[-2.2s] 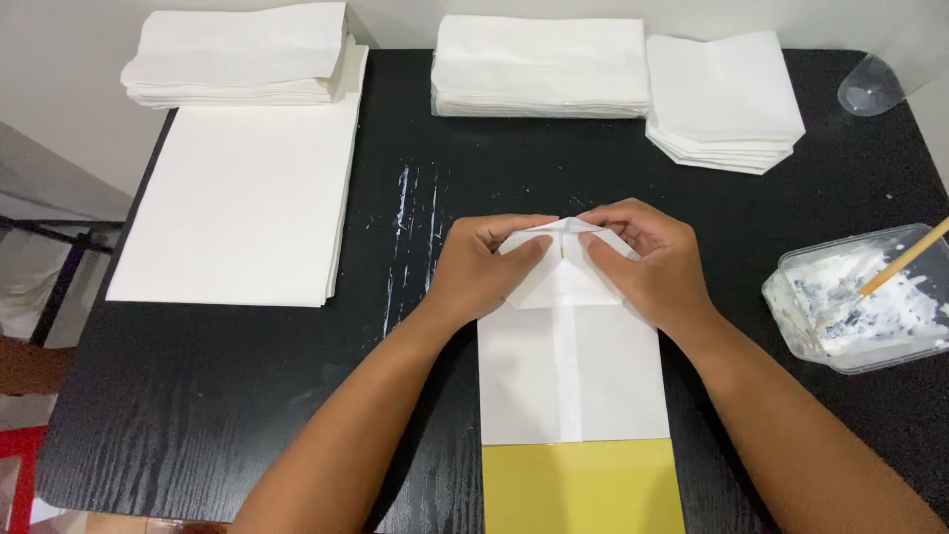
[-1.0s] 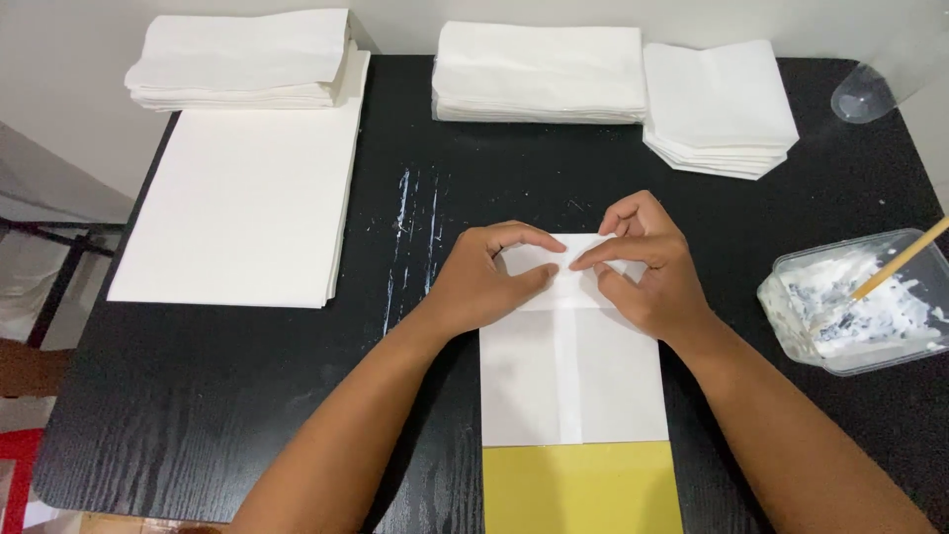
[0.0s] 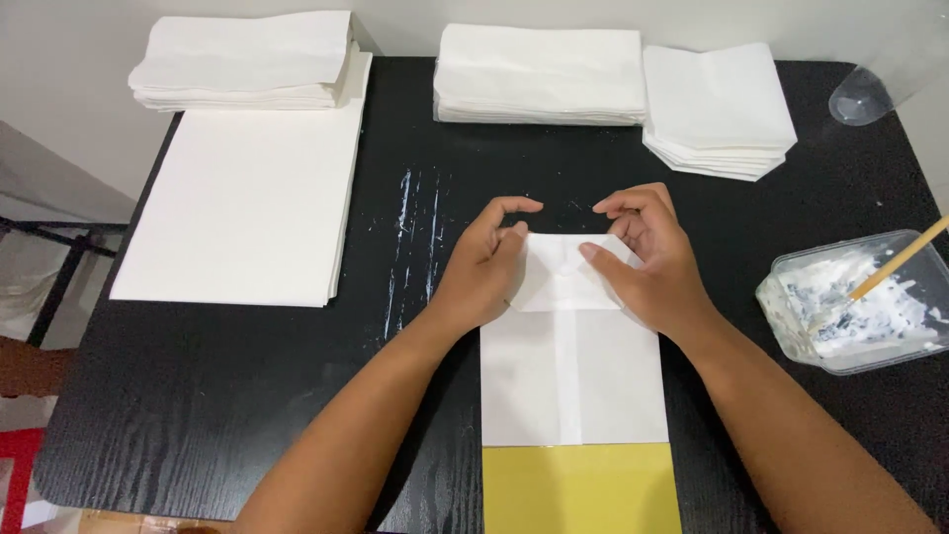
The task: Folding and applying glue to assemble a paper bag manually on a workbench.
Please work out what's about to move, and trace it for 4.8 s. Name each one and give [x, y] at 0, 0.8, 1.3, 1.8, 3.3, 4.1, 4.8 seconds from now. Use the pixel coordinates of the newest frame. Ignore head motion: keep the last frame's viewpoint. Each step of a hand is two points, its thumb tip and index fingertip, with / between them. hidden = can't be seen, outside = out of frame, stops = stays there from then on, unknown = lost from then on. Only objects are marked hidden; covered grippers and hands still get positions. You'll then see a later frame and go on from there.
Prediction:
left hand: [516, 237]/[537, 214] [555, 284]/[554, 211] [551, 287]/[552, 210] [521, 235]/[538, 216] [515, 232]/[538, 213] [531, 239]/[548, 207] [557, 282]/[549, 209]
right hand: [587, 247]/[603, 214] [584, 250]/[609, 194] [583, 253]/[601, 190] [574, 267]/[582, 205] [600, 245]/[587, 207] [578, 271]/[585, 205] [603, 243]/[590, 201]

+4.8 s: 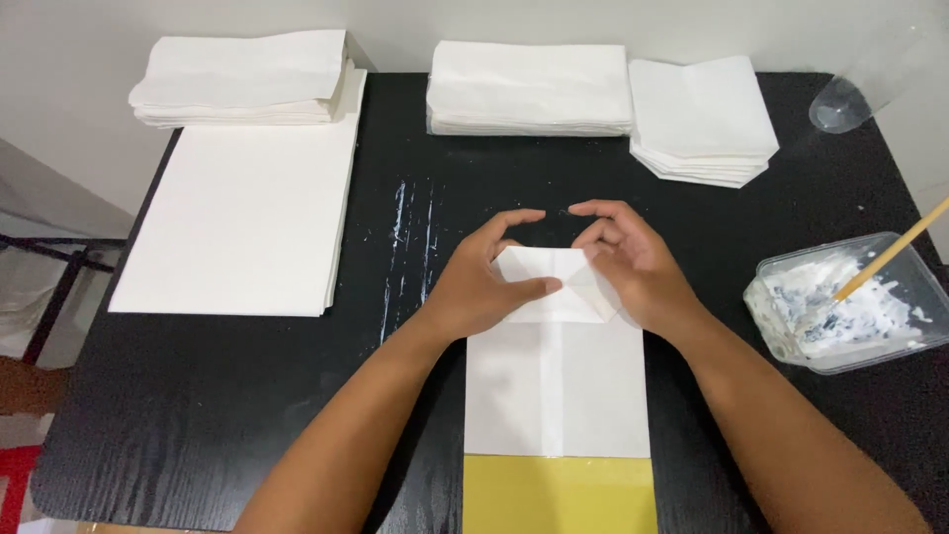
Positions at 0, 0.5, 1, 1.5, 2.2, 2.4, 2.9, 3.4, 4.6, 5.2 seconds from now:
white paper bag: [555, 353] [555, 352] [555, 351] [557, 350] [556, 353] [556, 354] [553, 362] [559, 378] [717, 152] [648, 150]
yellow cardboard template: [559, 495] [556, 497] [558, 499] [557, 498] [556, 500] [557, 499] [555, 497] [560, 510] [454, 171] [397, 164]
left hand: [546, 287]/[538, 216] [507, 245]/[534, 220] [546, 266]/[537, 207] [545, 272]/[538, 214] [540, 290]/[540, 217] [543, 287]/[546, 217] [548, 336]/[540, 229] [543, 293]/[548, 253] [418, 191]/[412, 158] [366, 187]/[359, 149]
right hand: [592, 249]/[578, 209] [578, 261]/[576, 209] [571, 270]/[568, 222] [572, 272]/[570, 226] [569, 276]/[568, 227] [595, 246]/[574, 221] [567, 349]/[561, 289] [577, 284]/[568, 266] [858, 167]/[894, 156] [778, 175]/[777, 180]

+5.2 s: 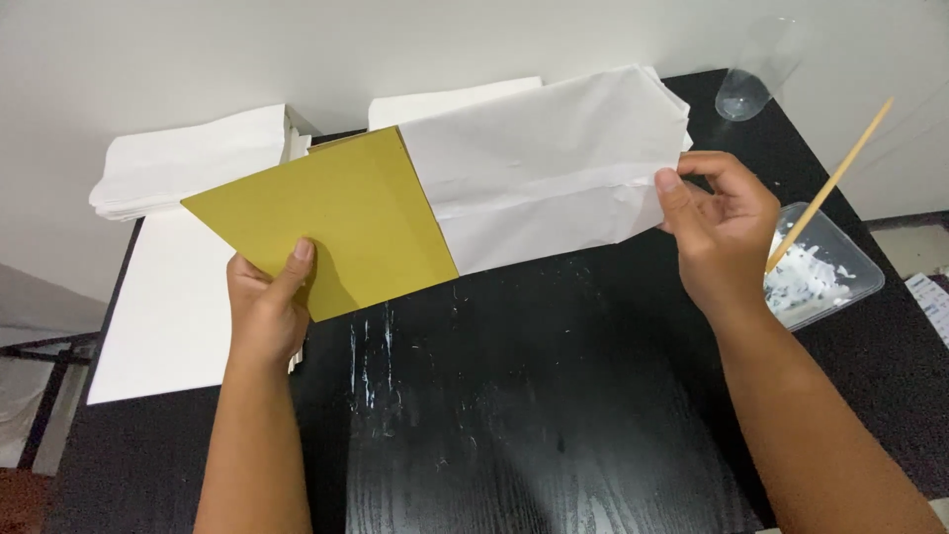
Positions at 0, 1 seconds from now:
white paper bag: [549, 171] [607, 144]
yellow cardboard template: [334, 220] [276, 209]
left hand: [306, 246]/[297, 212] [250, 239]/[238, 215]
right hand: [662, 174]/[666, 177] [710, 152]/[725, 149]

